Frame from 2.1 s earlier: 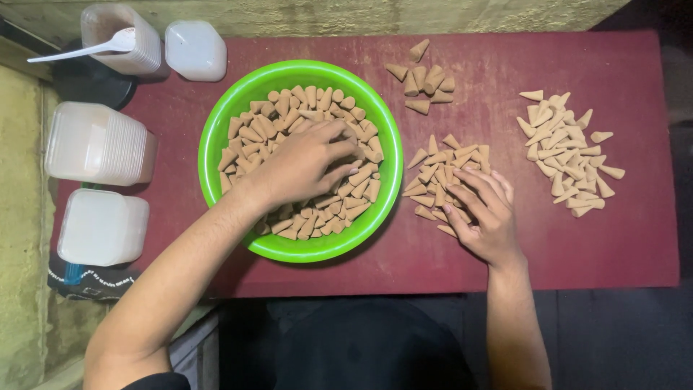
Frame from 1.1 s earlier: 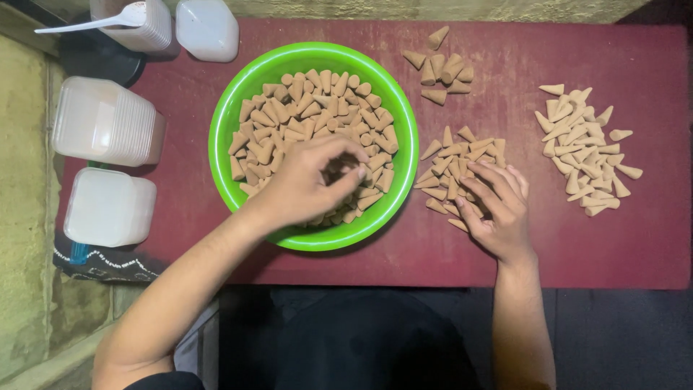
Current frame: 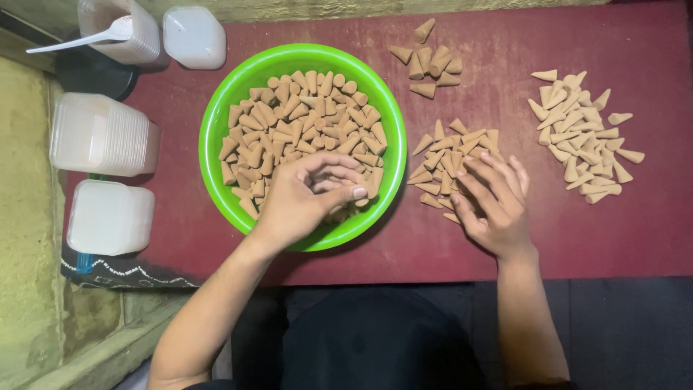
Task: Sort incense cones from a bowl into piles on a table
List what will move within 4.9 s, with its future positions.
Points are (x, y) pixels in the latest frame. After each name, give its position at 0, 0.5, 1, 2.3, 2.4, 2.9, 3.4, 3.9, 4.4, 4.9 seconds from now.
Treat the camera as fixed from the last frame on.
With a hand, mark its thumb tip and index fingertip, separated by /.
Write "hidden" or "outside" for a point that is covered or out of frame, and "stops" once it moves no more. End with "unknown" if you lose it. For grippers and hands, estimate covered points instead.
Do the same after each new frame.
tan incense cone: (362, 198) (416, 229) (467, 175) (453, 186) (443, 188) hidden hidden hidden hidden hidden
tan incense cone: hidden hidden hidden hidden hidden hidden hidden hidden (294, 221) (434, 177)
left hand: (364, 201)/(359, 168) (395, 229)/(400, 225) (361, 177)/(366, 160) (254, 176)/(256, 172) (237, 173)/(239, 168) (214, 195)/(239, 183) (214, 196)/(237, 186) (210, 198)/(228, 182) (206, 196)/(214, 182) (256, 193)/(242, 191)
right hand: (451, 192)/(455, 174) (409, 235)/(421, 225) (463, 189)/(467, 177) (458, 189)/(463, 190) (452, 187)/(457, 187) (368, 205)/(366, 203) (317, 199)/(308, 196) (305, 216)/(296, 223) (302, 218)/(295, 222) (436, 178)/(441, 171)

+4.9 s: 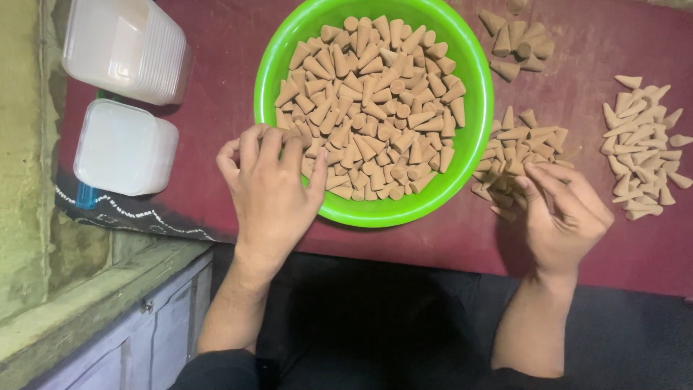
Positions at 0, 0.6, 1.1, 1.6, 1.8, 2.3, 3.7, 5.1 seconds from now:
tan incense cone: (519, 170) (533, 163) hidden hidden hidden hidden hidden hidden
tan incense cone: hidden hidden hidden hidden hidden hidden (348, 88) (548, 170)
left hand: (321, 153)/(303, 148) (333, 163)/(330, 153) (359, 127)/(362, 95) (341, 126)/(352, 76) (307, 105)/(315, 74) (291, 110)/(275, 50) (307, 112)/(311, 98) (381, 58)/(379, 42)
right hand: (520, 172)/(530, 166) (539, 170)/(541, 166) (468, 192)/(467, 192) (438, 188)/(437, 180) (394, 161)/(392, 142) (345, 98)/(347, 92) (348, 94)/(355, 84) (552, 170)/(555, 165)

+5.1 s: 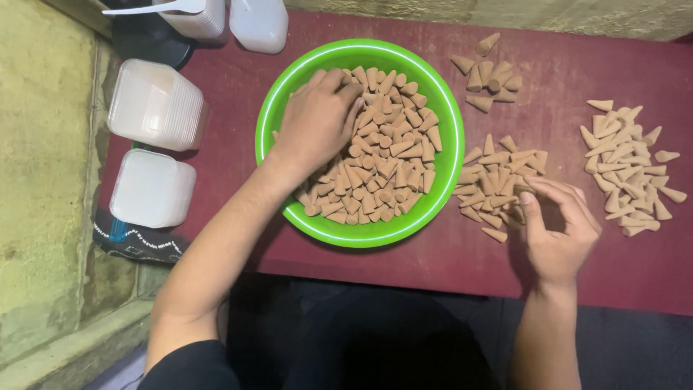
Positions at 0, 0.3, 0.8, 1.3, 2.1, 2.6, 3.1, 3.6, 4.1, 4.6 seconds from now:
pale slim incense cone: (366, 99) (366, 104) (452, 206) (587, 183) (602, 180) stops
left hand: (362, 102)/(361, 90) (363, 108)/(360, 100) (460, 206)/(470, 202) (447, 200)/(451, 190) (344, 167)/(343, 157) (310, 148)/(303, 134) (308, 151)/(289, 129) (306, 151)/(287, 129) (309, 151)/(289, 129) (311, 152)/(290, 131)
right hand: (526, 189)/(528, 183) (523, 198)/(523, 195) (477, 210)/(483, 205) (609, 191)/(620, 191) (455, 185)/(457, 161) (340, 206)/(344, 128) (337, 199)/(340, 138) (366, 152)/(357, 128) (371, 133)/(366, 111) (371, 130)/(366, 109)

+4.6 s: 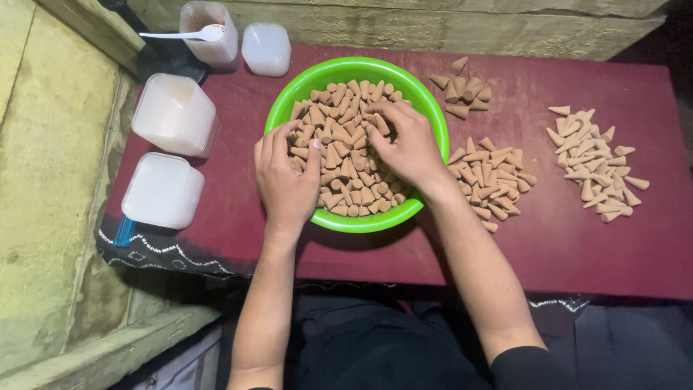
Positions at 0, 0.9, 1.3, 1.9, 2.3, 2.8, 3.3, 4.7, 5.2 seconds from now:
tan incense cone: hidden hidden hidden hidden hidden hidden hidden (493, 160) (509, 183)
left hand: (316, 143)/(298, 123) (316, 142)/(295, 124) (314, 139)/(294, 124) (308, 139)/(293, 124) (302, 139)/(290, 123) (298, 142)/(288, 126) (295, 142)/(286, 126) (353, 183)/(338, 174) (349, 186)/(349, 174)
right hand: (368, 127)/(363, 108) (369, 128)/(366, 109) (368, 130)/(364, 111) (369, 131)/(366, 113) (365, 140)/(364, 128) (361, 103)/(358, 97) (365, 99)/(366, 96) (494, 168)/(491, 166) (518, 197)/(517, 195)

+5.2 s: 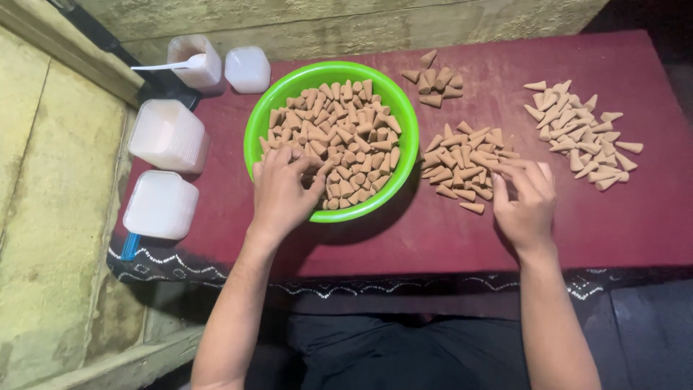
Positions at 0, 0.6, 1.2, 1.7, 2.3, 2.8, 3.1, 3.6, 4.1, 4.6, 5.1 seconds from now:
tan incense cone: (324, 169) (379, 185) (489, 207) (514, 180) (506, 180) hidden hidden hidden hidden hidden hidden
left hand: (324, 180)/(322, 169) (379, 192)/(380, 180) (437, 229)/(428, 213) (328, 162)/(326, 157) (317, 168)/(319, 156) (281, 166)/(288, 151) (288, 141)/(288, 130) (286, 139)/(278, 126) (289, 141)/(280, 125) stops
right hand: (495, 172)/(492, 170) (472, 201)/(469, 198) (492, 216)/(502, 214) (519, 177)/(521, 178) (510, 184)/(511, 182) (476, 188)/(473, 183) (367, 189)/(364, 175) (342, 183)/(335, 161) (341, 186)/(342, 179) (342, 173)/(334, 161) (368, 149)/(365, 136)

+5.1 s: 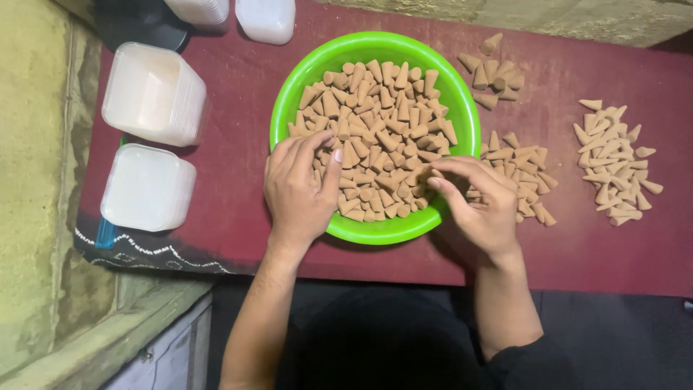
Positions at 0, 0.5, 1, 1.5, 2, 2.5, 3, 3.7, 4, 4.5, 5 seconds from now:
tan incense cone: (435, 173) (522, 201) hidden hidden hidden hidden hidden hidden hidden hidden hidden
tan incense cone: hidden hidden hidden (484, 262) (527, 208) (519, 201) hidden hidden hidden hidden hidden
left hand: (338, 152)/(333, 135) (393, 198)/(395, 188) (397, 203)/(393, 196) (483, 276)/(491, 268) (440, 214)/(446, 192) (402, 191)/(389, 188) (404, 164)/(406, 157) (384, 147)/(381, 144) (402, 166)/(394, 155) (413, 156)/(406, 153) (414, 168)/(403, 162)
right hand: (429, 178)/(432, 167) (523, 204)/(532, 206) (529, 201)/(532, 202) (479, 265)/(478, 251) (532, 215)/(540, 216) (529, 206)/(533, 206) (525, 207)/(527, 207) (482, 204)/(483, 204) (412, 170)/(422, 165) (418, 169)/(426, 163) (557, 179)/(556, 172)

